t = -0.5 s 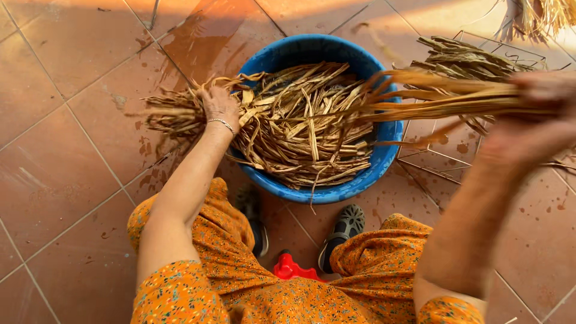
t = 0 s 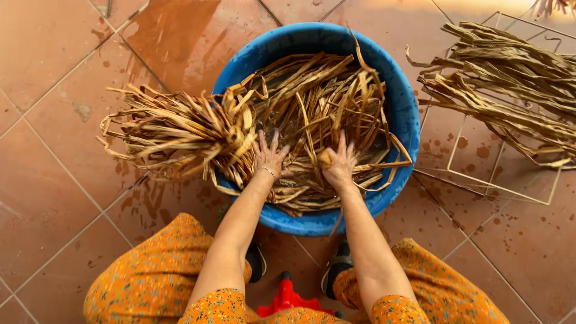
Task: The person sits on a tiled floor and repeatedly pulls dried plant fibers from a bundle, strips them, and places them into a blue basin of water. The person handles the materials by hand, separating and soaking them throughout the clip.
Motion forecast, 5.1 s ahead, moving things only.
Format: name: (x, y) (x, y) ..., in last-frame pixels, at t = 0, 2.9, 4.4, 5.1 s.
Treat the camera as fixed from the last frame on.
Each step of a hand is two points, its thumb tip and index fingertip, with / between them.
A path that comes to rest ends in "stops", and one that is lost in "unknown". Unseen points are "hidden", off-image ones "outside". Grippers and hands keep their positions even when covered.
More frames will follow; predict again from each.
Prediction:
small bunch of wet fiber strips: (347, 121) (495, 129) (395, 168) (520, 115)
left hand: (288, 174)/(290, 144) (466, 226)/(483, 101) (313, 109)/(320, 112) (374, 142)/(373, 139)

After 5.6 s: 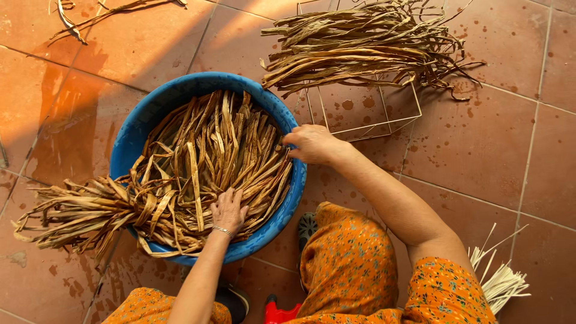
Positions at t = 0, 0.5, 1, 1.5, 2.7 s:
large tied bundle of dried fibers: (142, 207) (142, 207) (142, 207) (142, 207) (183, 189)
single long fiber strand: hidden (266, 168) (247, 155) (271, 134) (338, 143)
left hand: (247, 206)/(240, 189) (247, 172)/(246, 172) (252, 155)/(249, 145) (302, 110)/(299, 115) (256, 187)/(251, 193)
right hand: (292, 154)/(287, 141) (275, 147)/(281, 149) (246, 139)/(240, 139) (309, 83)/(297, 96) (446, 69)/(436, 71)

